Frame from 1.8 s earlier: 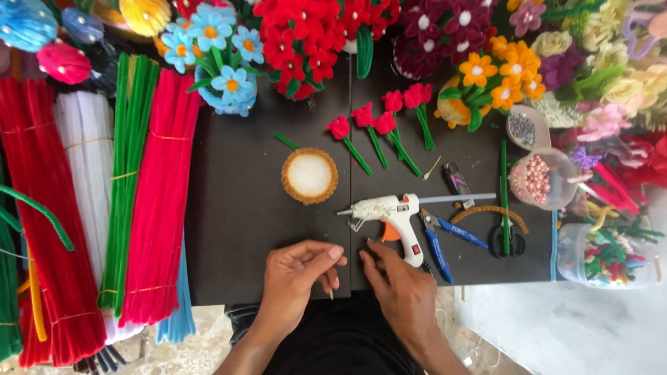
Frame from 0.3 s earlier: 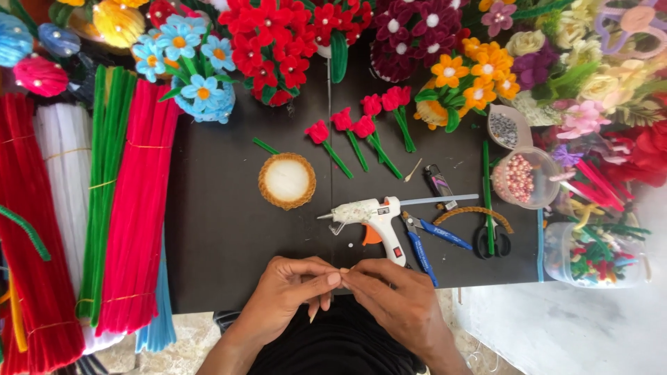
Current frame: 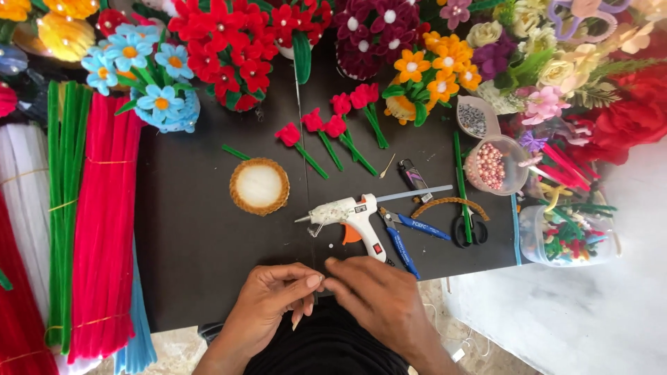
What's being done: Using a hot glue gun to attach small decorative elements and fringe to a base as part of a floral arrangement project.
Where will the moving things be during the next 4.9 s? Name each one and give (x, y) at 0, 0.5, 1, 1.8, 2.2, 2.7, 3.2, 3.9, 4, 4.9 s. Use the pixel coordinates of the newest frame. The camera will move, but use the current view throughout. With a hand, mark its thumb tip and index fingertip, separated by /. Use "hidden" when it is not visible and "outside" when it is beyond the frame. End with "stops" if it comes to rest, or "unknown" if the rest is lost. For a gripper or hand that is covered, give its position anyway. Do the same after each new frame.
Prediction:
white hot glue gun: (349, 214) (349, 214) (372, 211) (460, 219) (439, 221) (428, 221) (428, 220) (432, 212) (438, 201) (412, 176)
tiny white-backed bead: (322, 278) (303, 274) (305, 275) (335, 199) (338, 180) (340, 185) (340, 185) (333, 170) (328, 151) (321, 141)
left hand: (319, 279)/(322, 289) (299, 276)/(307, 281) (301, 275)/(308, 283) (328, 202)/(338, 209) (334, 180)/(343, 184) (332, 185)/(343, 185) (332, 186)/(344, 184) (327, 170)/(336, 168) (324, 156)/(334, 154) (314, 144)/(325, 142)
right hand: (331, 281)/(331, 262) (364, 250)/(379, 230) (386, 256)/(392, 239) (452, 244)/(421, 240) (432, 239)/(409, 226) (423, 239)/(408, 215) (419, 238)/(405, 237) (423, 229)/(409, 225) (431, 223)/(414, 216) (398, 196)/(391, 199)

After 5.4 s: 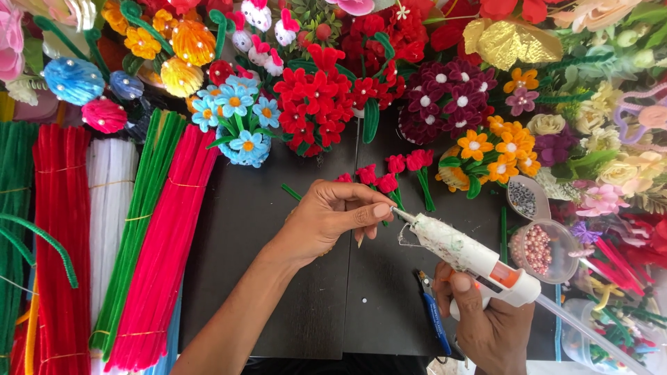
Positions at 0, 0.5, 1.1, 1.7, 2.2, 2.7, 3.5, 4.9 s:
white hot glue gun: (474, 257) (474, 257) (474, 256) (474, 257) (473, 257) (479, 258) (417, 269) (397, 282)
tiny white-backed bead: (391, 208) (391, 209) (391, 208) (391, 209) (390, 208) (393, 207) (298, 189) (271, 243)
left hand: (385, 210)/(394, 208) (385, 210)/(394, 208) (385, 210)/(394, 208) (386, 210)/(395, 208) (386, 209)/(395, 207) (387, 208)/(395, 207) (293, 191)/(305, 190) (269, 247)/(279, 247)
right hand: (459, 274)/(446, 273) (458, 274)/(446, 261) (460, 274)/(446, 272) (459, 272)/(446, 280) (458, 272)/(446, 285) (465, 273)/(449, 275) (406, 282)/(428, 322) (333, 263)/(292, 227)

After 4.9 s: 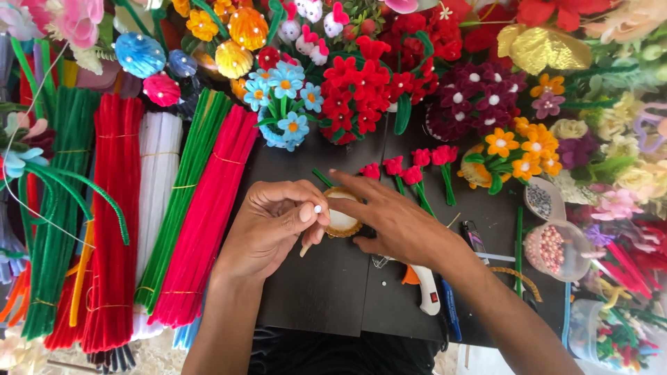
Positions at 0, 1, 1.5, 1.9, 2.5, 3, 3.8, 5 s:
small cream basket with brown rim: (340, 213) (436, 222) (433, 218) (431, 216) (427, 212) stops
tiny white-backed bead: (318, 208) hidden hidden hidden hidden hidden hidden (422, 223)
left hand: (317, 211)/(324, 212) (421, 244)/(429, 232) (414, 236)/(426, 230) (409, 232)/(424, 228) (405, 233)/(418, 224) (406, 232)/(420, 224) (404, 231)/(419, 224) (421, 239)/(419, 221)
right hand: (360, 241)/(325, 204) (447, 255)/(427, 184) (449, 246)/(425, 180) (445, 242)/(425, 179) (441, 238)/(423, 176) stops

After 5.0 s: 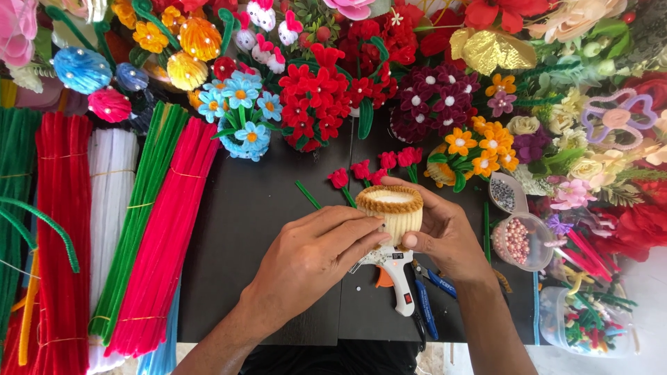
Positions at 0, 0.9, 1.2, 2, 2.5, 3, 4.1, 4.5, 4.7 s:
small cream basket with brown rim: (390, 215) (373, 211) (370, 204) (355, 194) (354, 195) (355, 196) (354, 199) (304, 210) (286, 223)
tiny white-backed bead: (382, 226) (367, 229) (364, 219) (360, 214) (357, 212) hidden hidden hidden hidden
left hand: (383, 242)/(380, 223) (354, 178)/(380, 166) (357, 173)/(376, 164) (357, 170)/(360, 160) (354, 169)/(359, 161) (358, 172)/(361, 163) (357, 174)/(360, 166) (307, 199)/(308, 180) (298, 217)/(287, 196)
right hand: (403, 239)/(385, 181) (383, 238)/(379, 181) (379, 233)/(388, 175) (359, 218)/(378, 172) (364, 215)/(376, 173) (361, 217)/(377, 174) (361, 216)/(375, 175) (404, 279)/(404, 268) (375, 314)/(376, 293)

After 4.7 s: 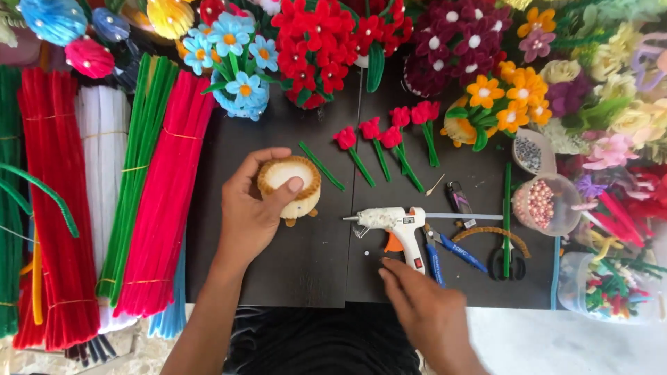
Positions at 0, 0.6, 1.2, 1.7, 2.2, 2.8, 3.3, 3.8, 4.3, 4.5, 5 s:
white hot glue gun: (397, 221) (397, 221) (397, 221) (397, 221) (397, 221) (397, 221) (397, 221) (399, 220) (458, 233) (486, 230) (484, 250)
tiny white-backed bead: (366, 253) hidden hidden (380, 269) (384, 266) (388, 263) (386, 252) (337, 248) (338, 242) (372, 226) (404, 193)
left hand: (302, 179)/(290, 157) (308, 208)/(290, 175) (381, 269)/(394, 276) (379, 272)/(387, 276) (380, 284)/(385, 285) (385, 266)/(390, 273) (381, 250)/(388, 257) (335, 247)/(343, 256) (335, 241)/(346, 249) (368, 227)/(379, 231) (397, 196)/(407, 198)
right hand: (385, 280)/(387, 259) (367, 265)/(370, 254) (390, 271)/(385, 262) (388, 277)/(382, 261) (385, 280)/(381, 269) (389, 265)/(390, 265) (414, 244)/(405, 243) (402, 259)/(417, 246) (445, 276)/(431, 257) (459, 262)/(444, 244) (468, 262)/(453, 241)

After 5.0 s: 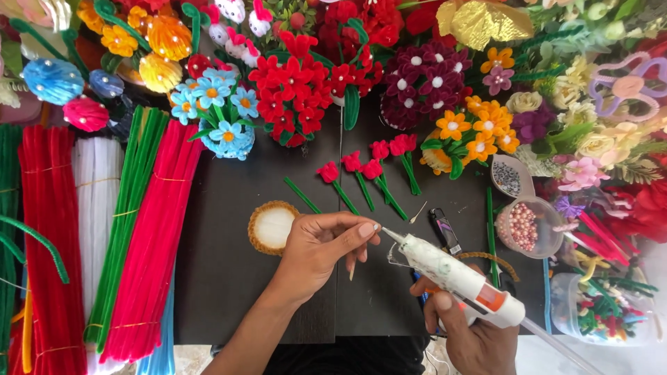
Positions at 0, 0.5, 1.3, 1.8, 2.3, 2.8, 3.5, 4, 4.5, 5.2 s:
white hot glue gun: (459, 277) (453, 273) (449, 270) (449, 270) (449, 270) (450, 270) (470, 271) (393, 265) (371, 261) (371, 262)
tiny white-backed bead: (376, 226) (374, 224) (373, 222) (374, 223) (374, 223) (374, 222) (365, 223) hidden hidden (172, 361)
left hand: (369, 229)/(380, 231) (367, 227)/(377, 227) (366, 226)/(377, 228) (367, 226)/(378, 228) (367, 225)/(378, 228) (367, 226)/(378, 228) (358, 226)/(370, 228) outside outside (167, 360)/(188, 362)
right hand: (442, 291)/(431, 270) (434, 286)/(427, 274) (429, 280)/(423, 295) (430, 280)/(425, 299) (428, 279)/(423, 295) (429, 280)/(421, 281) (457, 291)/(439, 283) (379, 287)/(400, 320) (363, 275)/(381, 300) (378, 274)/(408, 277)

